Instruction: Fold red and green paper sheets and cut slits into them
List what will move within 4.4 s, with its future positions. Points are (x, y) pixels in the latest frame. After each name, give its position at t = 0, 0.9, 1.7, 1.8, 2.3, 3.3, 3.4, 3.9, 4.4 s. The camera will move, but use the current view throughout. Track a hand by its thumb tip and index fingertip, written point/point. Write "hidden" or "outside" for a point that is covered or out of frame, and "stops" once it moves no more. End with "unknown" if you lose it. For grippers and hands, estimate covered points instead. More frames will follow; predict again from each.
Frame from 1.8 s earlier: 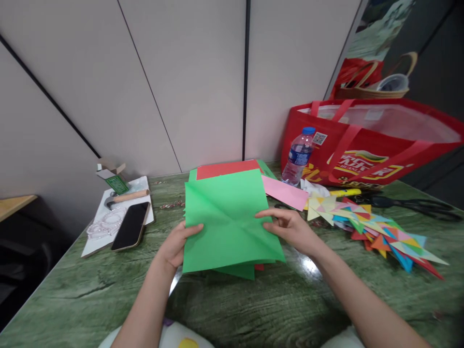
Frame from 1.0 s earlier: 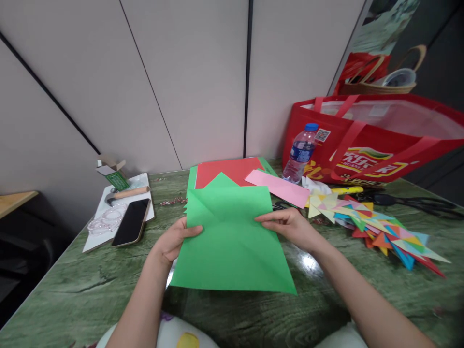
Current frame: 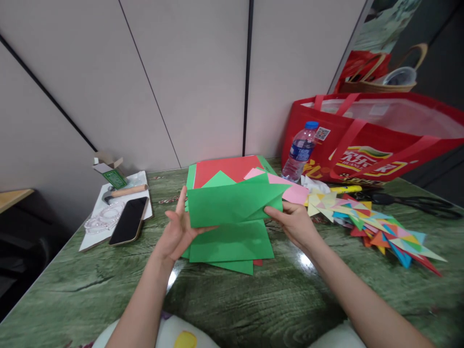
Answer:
green paper sheet: (232, 205) (236, 213) (233, 223) stops
left hand: (176, 208)/(191, 188) (212, 225)/(211, 222) (204, 213)/(196, 198) (203, 213)/(197, 200) (201, 212)/(198, 204) (200, 211)/(195, 205) stops
right hand: (266, 210)/(265, 206) (268, 206)/(265, 200) stops

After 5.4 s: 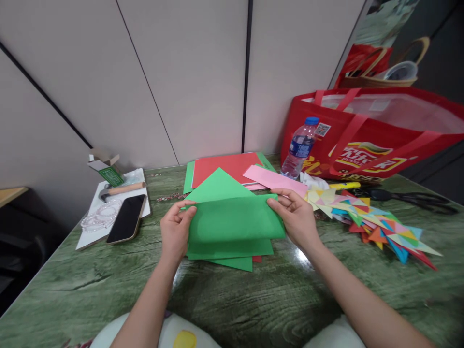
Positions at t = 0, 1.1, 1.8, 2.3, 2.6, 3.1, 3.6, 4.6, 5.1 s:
green paper sheet: (235, 219) (235, 220) (235, 220) (234, 221) (234, 221) (234, 221) (235, 221) (226, 239) (226, 239)
left hand: (197, 208)/(193, 204) (196, 209)/(193, 204) (196, 209)/(193, 202) (197, 209)/(193, 203) (197, 209)/(194, 203) (197, 209)/(194, 203) (196, 208)/(194, 203) (197, 228)/(198, 223) (199, 227)/(202, 229)
right hand: (270, 202)/(272, 192) (270, 201)/(273, 195) (270, 201)/(271, 195) (269, 201)/(271, 196) (270, 201)/(270, 196) (269, 201)/(271, 196) (269, 202)/(271, 197) (253, 225)/(253, 224) (253, 225)/(248, 225)

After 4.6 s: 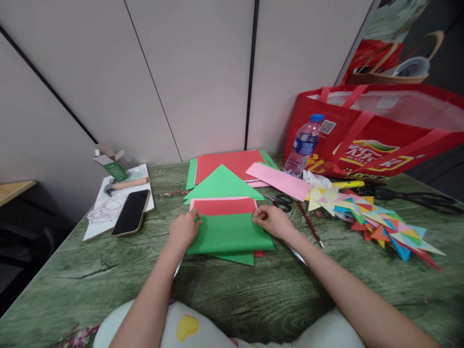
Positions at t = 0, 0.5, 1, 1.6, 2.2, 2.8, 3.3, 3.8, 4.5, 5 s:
left hand: (199, 223)/(200, 218) (201, 221)/(204, 224) (221, 231)/(221, 222) (228, 246)/(228, 227) (229, 264)/(224, 226) (191, 266)/(204, 216) (186, 266)/(196, 213) (214, 212)/(207, 205) (228, 231)/(223, 214) (224, 219)/(219, 209)
right hand: (254, 221)/(254, 220) (254, 221)/(249, 221) (239, 230)/(239, 222) (232, 247)/(235, 250) (247, 264)/(248, 267) (269, 271)/(273, 271) (272, 244)/(276, 249) (260, 204)/(254, 192) (257, 201)/(253, 192) (260, 196)/(255, 196)

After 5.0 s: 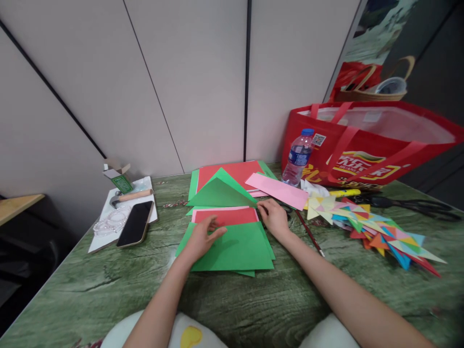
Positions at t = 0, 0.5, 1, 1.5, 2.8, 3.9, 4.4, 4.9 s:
green paper sheet: (221, 192) (204, 199) (208, 219) (224, 231) (233, 203) (233, 217) (234, 220) (234, 221)
left hand: (226, 229)/(221, 219) (161, 202)/(181, 195) (191, 211)/(192, 205) (201, 222)/(203, 214) (204, 213)/(208, 216) (208, 217)/(200, 198) (204, 213)/(199, 200) (204, 213)/(199, 203)
right hand: (260, 206)/(256, 206) (255, 218)/(247, 216) (245, 233)/(234, 222) (254, 225)/(242, 220) (258, 213)/(256, 212) (258, 213)/(265, 194) (258, 214)/(265, 197) (260, 213)/(264, 198)

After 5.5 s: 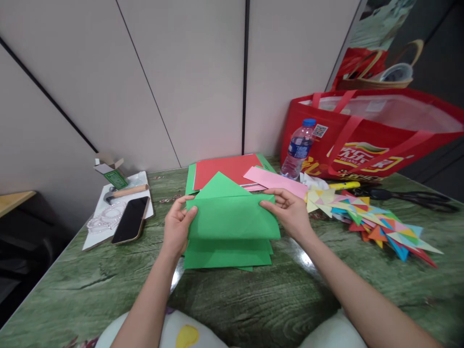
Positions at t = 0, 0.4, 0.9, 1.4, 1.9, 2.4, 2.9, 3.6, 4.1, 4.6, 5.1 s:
green paper sheet: (232, 217) (232, 217) (232, 217) (232, 217) (230, 219) (230, 219) (231, 219) (227, 238) stops
left hand: (199, 209)/(193, 198) (199, 208)/(193, 198) (199, 209)/(193, 198) (199, 208)/(193, 198) (200, 210)/(195, 199) (200, 210)/(195, 200) (201, 210)/(195, 201) (201, 228)/(201, 223) (200, 232)/(201, 229) (199, 235)/(201, 228) (203, 233)/(216, 227)
right hand: (262, 204)/(265, 194) (265, 201)/(267, 194) (266, 200)/(266, 196) (267, 199)/(267, 197) (265, 201)/(264, 198) (265, 201)/(265, 197) (264, 202)/(264, 199) (253, 217)/(256, 221) (255, 221)/(255, 224) (255, 222)/(251, 221) (250, 224)/(246, 226)

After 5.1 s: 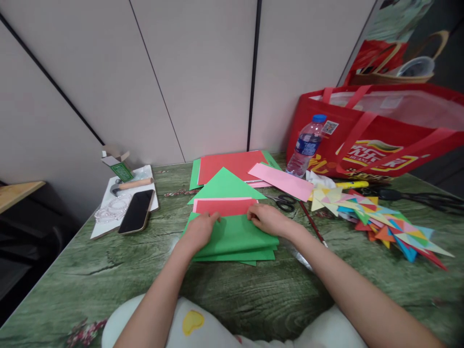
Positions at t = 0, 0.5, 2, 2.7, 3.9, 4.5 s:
green paper sheet: (225, 186) (225, 186) (225, 186) (225, 186) (213, 191) (208, 209)
left hand: (207, 227)/(219, 221) (221, 229)/(228, 220) (217, 266)/(214, 229) (197, 267)/(202, 229) (171, 194)/(208, 194) (168, 193)/(199, 188)
right hand: (254, 219)/(249, 222) (247, 225)/(235, 226) (268, 263)/(265, 260) (284, 256)/(282, 257) (262, 206)/(247, 203) (243, 234)/(237, 208)

